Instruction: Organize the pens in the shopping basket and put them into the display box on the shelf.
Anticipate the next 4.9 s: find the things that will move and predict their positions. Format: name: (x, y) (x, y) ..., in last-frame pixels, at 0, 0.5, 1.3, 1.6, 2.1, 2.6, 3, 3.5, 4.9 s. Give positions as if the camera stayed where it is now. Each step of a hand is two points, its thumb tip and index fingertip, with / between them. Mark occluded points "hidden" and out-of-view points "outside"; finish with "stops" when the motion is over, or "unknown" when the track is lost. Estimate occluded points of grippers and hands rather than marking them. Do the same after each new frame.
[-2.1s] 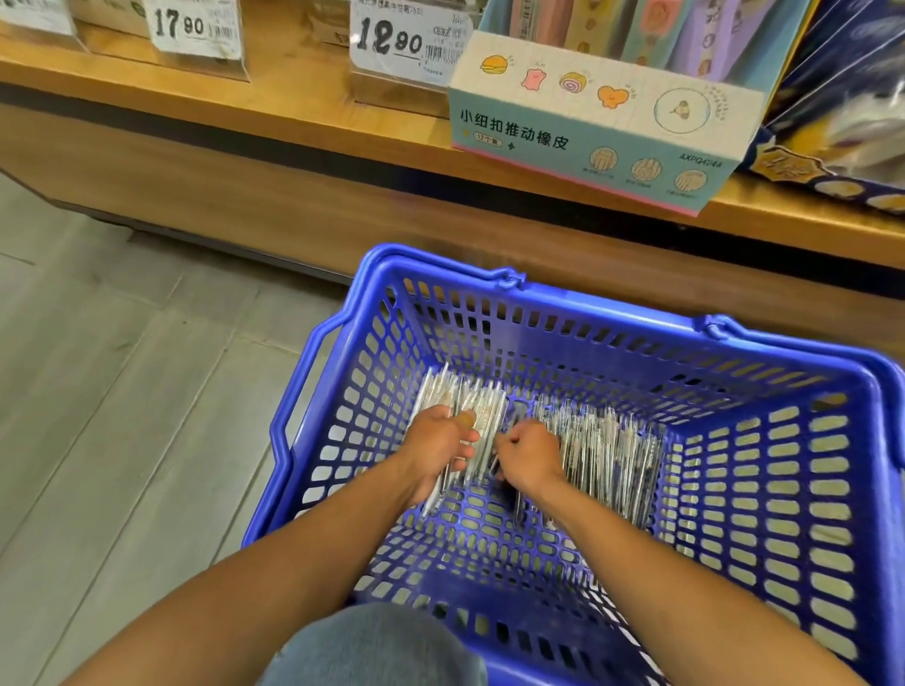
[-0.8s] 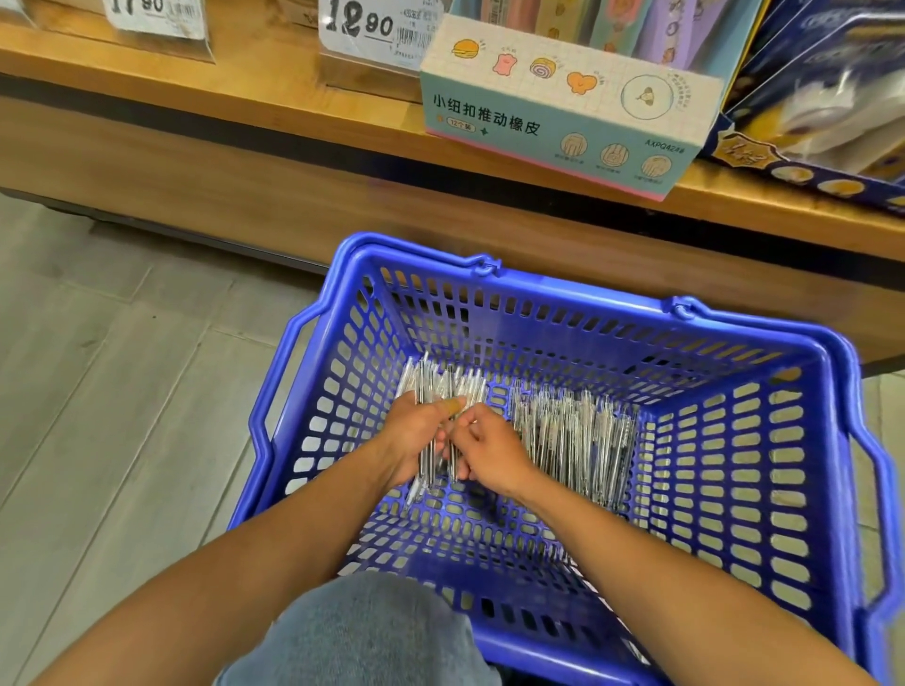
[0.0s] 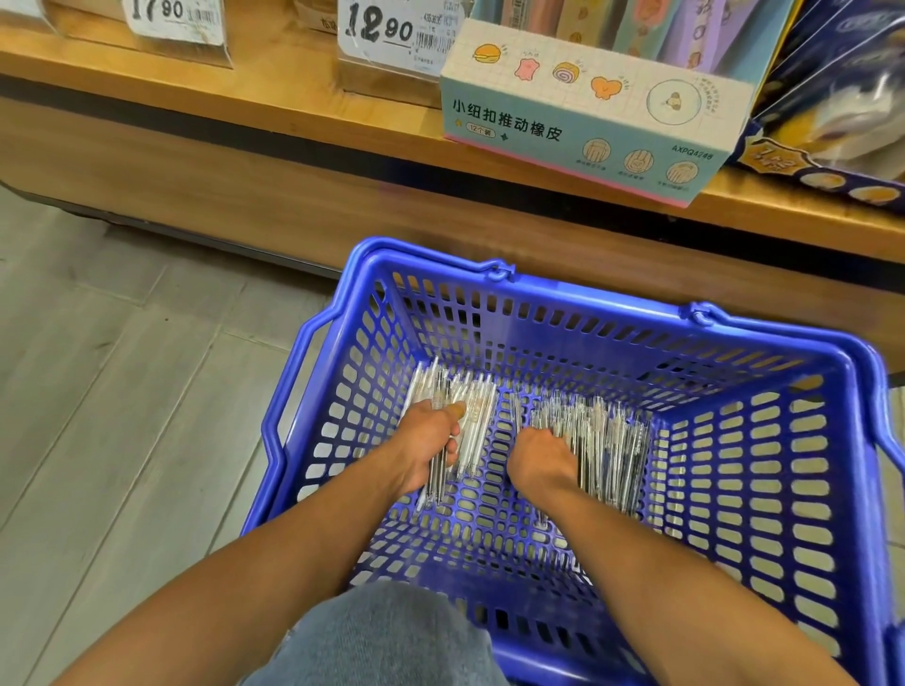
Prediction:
clear black-ink pen: (516, 446) (464, 455) hidden hidden hidden hidden hidden hidden hidden
clear black-ink pen: hidden hidden (520, 454) (490, 449) hidden hidden hidden hidden hidden
clear black-ink pen: hidden hidden hidden hidden (516, 477) (495, 450) hidden hidden hidden
left hand: (462, 408)/(440, 403) (483, 393)/(455, 405) (467, 410)/(461, 414) (469, 399)/(454, 408) (464, 410)/(455, 411) (470, 411)/(455, 413) (470, 409)/(451, 408) (465, 412)/(452, 409) (461, 419)/(459, 422)
right hand: (529, 459)/(528, 458) (458, 452)/(465, 461) (521, 460)/(528, 470) (489, 442)/(494, 452) (500, 442)/(506, 447) (490, 456)/(497, 446) (462, 429)/(470, 433) (557, 444)/(566, 463) (544, 436)/(547, 455)

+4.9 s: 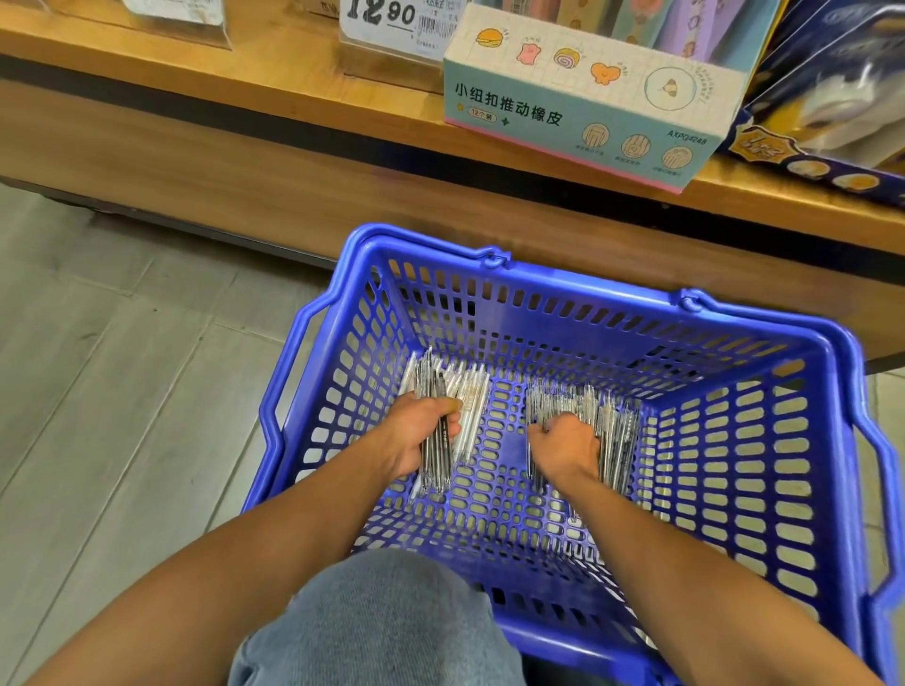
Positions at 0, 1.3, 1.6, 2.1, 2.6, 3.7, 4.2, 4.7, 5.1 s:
clear black-ink pen: hidden (511, 421) (450, 420) (450, 410) (453, 408) hidden hidden hidden hidden
clear black-ink pen: hidden hidden hidden hidden (533, 428) (532, 428) (504, 425) (475, 417) hidden
left hand: (456, 408)/(454, 411) (465, 399)/(453, 400) (474, 388)/(458, 398) (470, 400)/(453, 400) (469, 392)/(461, 396) (459, 401)/(457, 401) (463, 405)/(464, 403) (466, 390)/(465, 393) (469, 392)/(457, 393)
right hand: (537, 425)/(540, 443) (506, 426)/(514, 442) (442, 422)/(456, 422) (551, 441)/(558, 432) (538, 451)/(549, 446) (528, 420)/(536, 405) (500, 427)/(504, 426) (481, 402)/(476, 410) (554, 433)/(558, 444)

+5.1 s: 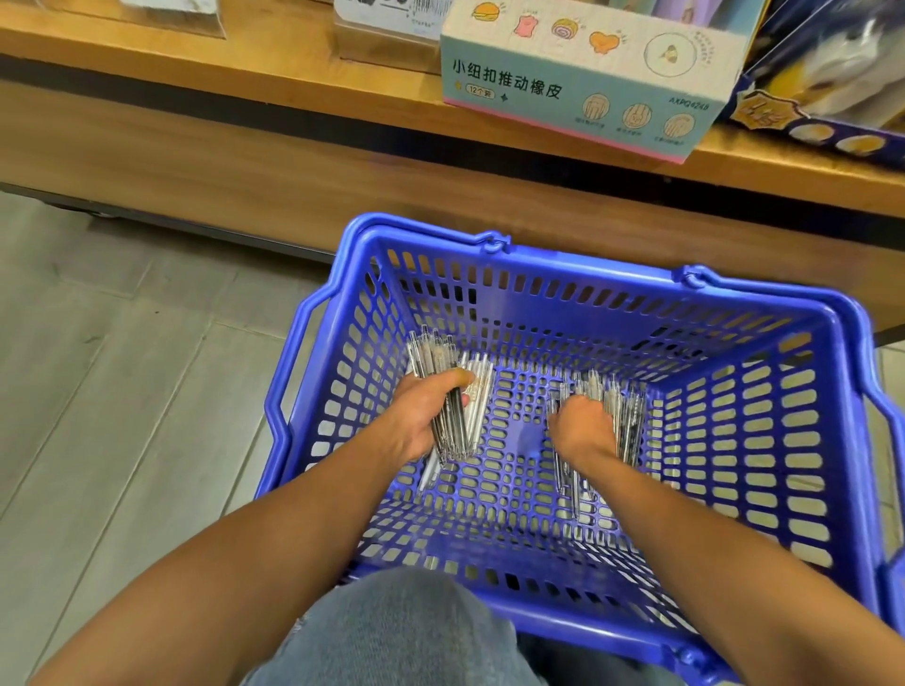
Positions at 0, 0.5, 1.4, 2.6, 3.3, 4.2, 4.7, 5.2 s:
right hand: (560, 420)/(564, 431) (553, 412)/(560, 402) unknown

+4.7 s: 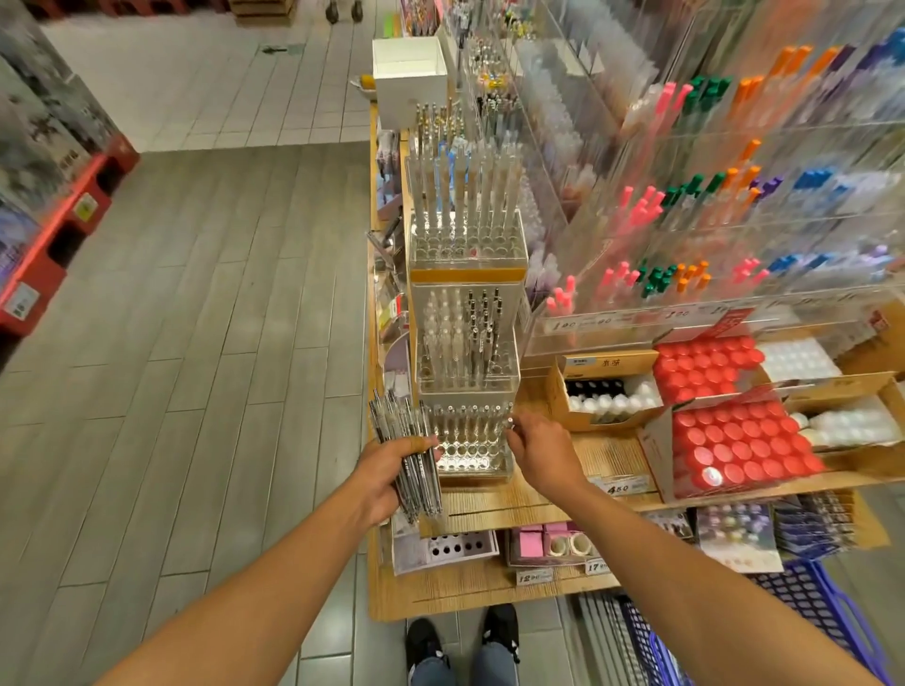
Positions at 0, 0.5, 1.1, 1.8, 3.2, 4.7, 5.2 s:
bundle of clear black-ink pens: (409, 458) (409, 455) (411, 452) (431, 466) (434, 487) (450, 486) (434, 488)
clear black-ink pen: hidden hidden hidden hidden hidden (475, 471) (502, 425)
left hand: (435, 445)/(436, 444) (433, 442)/(441, 442) (434, 441)/(440, 440) (460, 455)/(463, 456) (465, 478)/(465, 476) (477, 476)/(466, 470) (463, 477)/(467, 474)
right hand: (507, 428)/(507, 422) (510, 354)/(518, 345) (512, 358)/(517, 338) (486, 386)/(487, 385) (513, 414)/(510, 405) (468, 432)/(472, 437) (507, 409)/(506, 403)

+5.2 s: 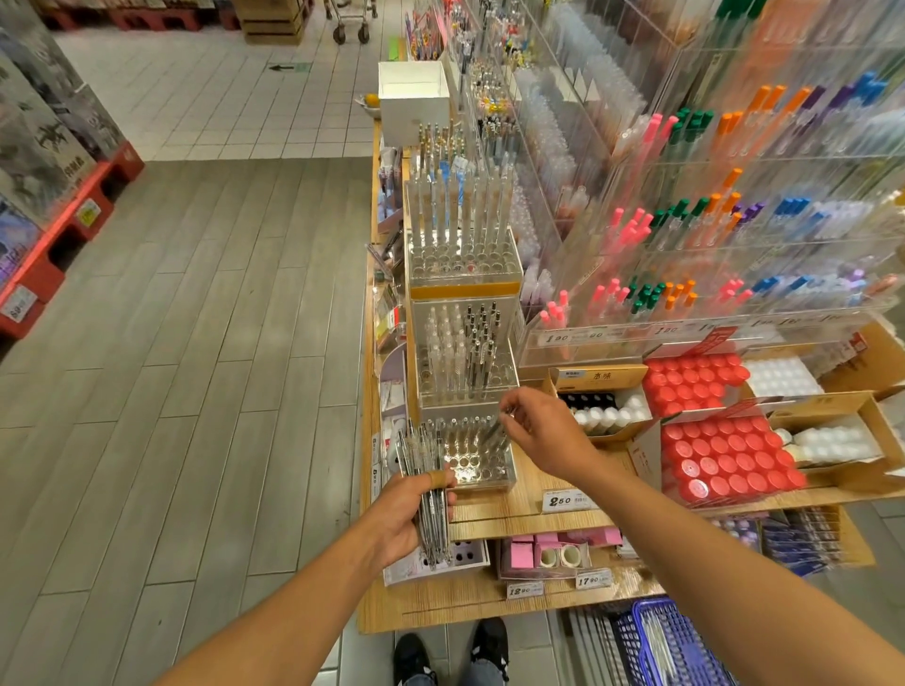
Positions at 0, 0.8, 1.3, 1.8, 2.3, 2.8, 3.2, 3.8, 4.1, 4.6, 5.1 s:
bundle of clear black-ink pens: (427, 492) (431, 490) (435, 495) (420, 506) (423, 503) (431, 503) (420, 502) (413, 506) (416, 504) (421, 499) (427, 492)
clear black-ink pen: hidden hidden (475, 462) (481, 436) (473, 446) hidden hidden hidden hidden hidden hidden
clear black-ink pen: hidden hidden hidden hidden hidden (451, 475) (463, 447) (472, 435) (467, 438) (462, 451) hidden
left hand: (456, 481)/(460, 479) (456, 477)/(465, 479) (462, 471)/(463, 480) (439, 475)/(446, 485) (444, 475)/(453, 482) (453, 477)/(463, 490) (440, 476)/(445, 487) (429, 482)/(437, 483) (430, 482)/(440, 484) (439, 478)/(451, 483) (454, 469)/(456, 465)
right hand: (500, 416)/(500, 411) (477, 429)/(476, 419) (484, 411)/(482, 415) (484, 413)/(479, 407) (478, 429)/(474, 431) (446, 435)/(454, 438) (477, 403)/(472, 399) (474, 417)/(465, 408) (467, 425)/(461, 417) (462, 431)/(454, 425) (438, 430)/(451, 442)

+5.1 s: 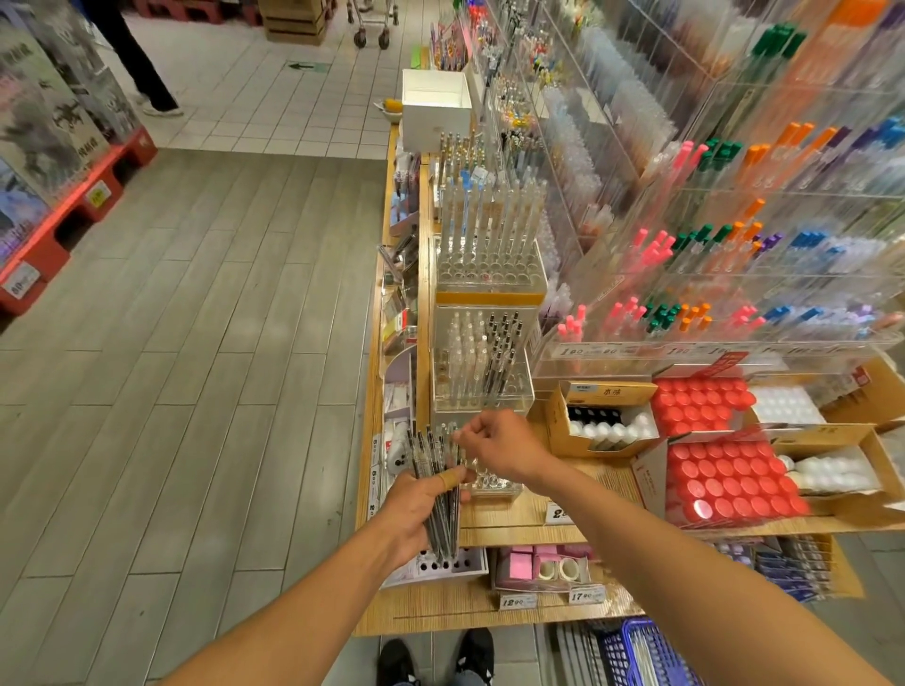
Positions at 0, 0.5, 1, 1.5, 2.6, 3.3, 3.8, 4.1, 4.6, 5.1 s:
bundle of clear black-ink pens: (440, 495) (436, 496) (418, 507) (419, 511) (428, 501) (404, 501) (404, 501) (409, 505) (417, 494) (399, 512)
clear black-ink pen: (457, 484) (458, 480) (470, 436) (465, 446) hidden hidden hidden hidden hidden hidden
clear black-ink pen: hidden hidden hidden hidden (450, 485) (459, 439) (450, 446) (449, 453) hidden hidden
clear black-ink pen: hidden hidden hidden hidden hidden hidden hidden hidden (434, 480) (449, 436)
left hand: (469, 473)/(469, 470) (468, 475)/(467, 470) (438, 488)/(444, 494) (444, 498)/(449, 497) (451, 474)/(460, 478) (421, 477)/(428, 479) (422, 478)/(428, 479) (430, 486)/(431, 484) (440, 470)/(449, 475) (416, 480)/(428, 482)
right hand: (453, 434)/(465, 447) (457, 436)/(469, 438) (482, 395)/(480, 392) (469, 430)/(467, 422) (451, 451)/(450, 452) (461, 417)/(462, 412) (456, 428)/(455, 424) (456, 433)/(455, 444) (441, 439)/(430, 441) (463, 394)/(461, 390)

